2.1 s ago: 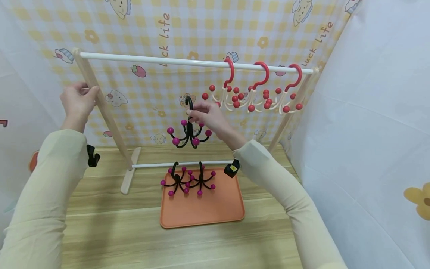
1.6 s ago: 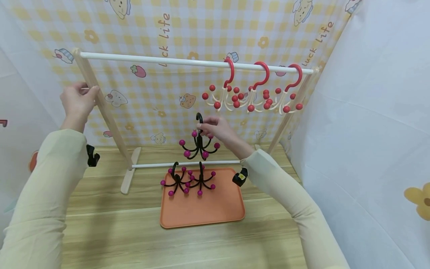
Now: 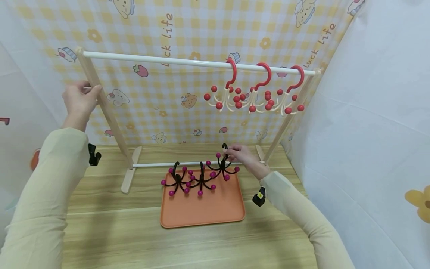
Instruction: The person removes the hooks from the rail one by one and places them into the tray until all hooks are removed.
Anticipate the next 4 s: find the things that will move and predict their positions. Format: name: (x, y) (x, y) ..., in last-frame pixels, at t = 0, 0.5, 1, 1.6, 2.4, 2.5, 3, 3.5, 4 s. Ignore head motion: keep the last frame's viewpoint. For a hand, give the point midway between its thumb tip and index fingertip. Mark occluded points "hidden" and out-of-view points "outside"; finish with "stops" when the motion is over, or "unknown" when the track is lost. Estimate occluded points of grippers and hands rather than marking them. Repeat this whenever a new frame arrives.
black hook with magenta ball tips: (223, 164) (226, 168) (226, 173) (226, 176) stops
right hand: (222, 151) (226, 156) (225, 164) (224, 168) (231, 162) (233, 159) (235, 149) (238, 138) (237, 125)

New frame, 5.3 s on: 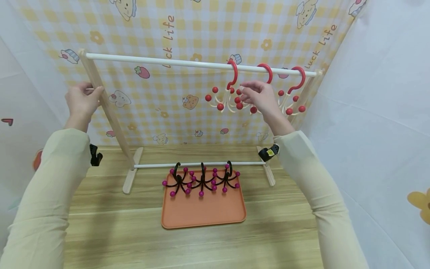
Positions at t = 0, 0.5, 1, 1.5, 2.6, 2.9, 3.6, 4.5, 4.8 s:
red and cream multi-prong hook: (227, 92) (227, 92) (226, 92) (227, 92) (215, 110) (209, 126) (199, 155) (187, 180) (184, 188)
right hand: (239, 85) (232, 77) (229, 75) (229, 72) (215, 89) (208, 105) (194, 136) (182, 167) (180, 177)

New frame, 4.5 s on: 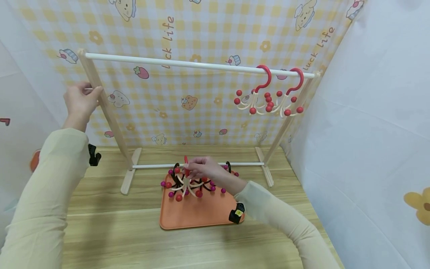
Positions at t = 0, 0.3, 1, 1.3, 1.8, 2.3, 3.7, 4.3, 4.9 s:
red and cream multi-prong hook: (186, 180) (184, 189) (177, 202) (177, 206) stops
right hand: (181, 168) (179, 177) (173, 195) (172, 200) (173, 201) (172, 202) (200, 161) (216, 131) (235, 104)

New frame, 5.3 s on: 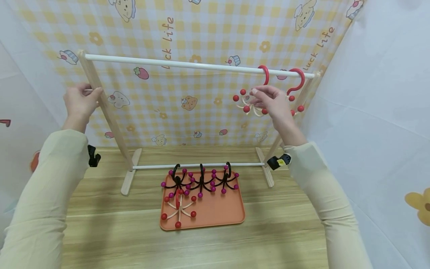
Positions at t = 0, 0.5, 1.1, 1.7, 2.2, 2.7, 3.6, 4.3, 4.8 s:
red and cream multi-prong hook: (255, 96) (255, 96) (254, 95) (254, 95) (252, 91) (241, 114) (224, 154) (216, 176) (210, 190)
right hand: (250, 89) (273, 74) (262, 77) (261, 73) (260, 69) (246, 93) (224, 139) (214, 164) (209, 180)

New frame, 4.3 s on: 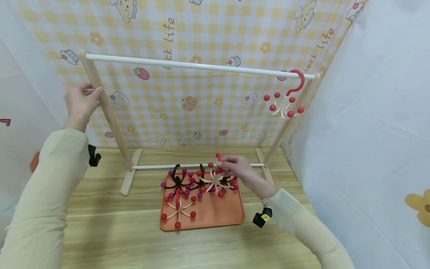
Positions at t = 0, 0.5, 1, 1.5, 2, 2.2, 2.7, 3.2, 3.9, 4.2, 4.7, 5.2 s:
red and cream multi-prong hook: (216, 176) (211, 191) (207, 197) (208, 197) (208, 203) (205, 205) (204, 201) stops
right hand: (215, 164) (210, 181) (208, 189) (209, 189) (206, 195) (205, 198) (203, 197) (202, 196) (217, 169) (225, 155) (236, 139) (249, 125)

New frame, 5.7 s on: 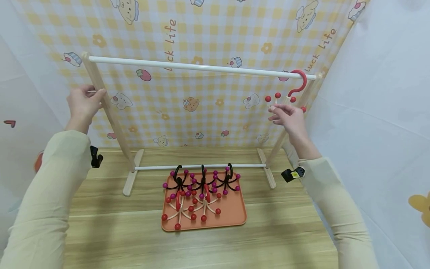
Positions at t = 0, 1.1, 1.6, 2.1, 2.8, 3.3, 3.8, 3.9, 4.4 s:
red and cream multi-prong hook: (288, 99) (288, 99) (287, 99) (289, 97) (282, 111) (266, 135) (257, 154) (255, 158) (249, 174)
right hand: (270, 106) (306, 83) (296, 81) (300, 78) (292, 92) (274, 117) (263, 139) (260, 143) (251, 160)

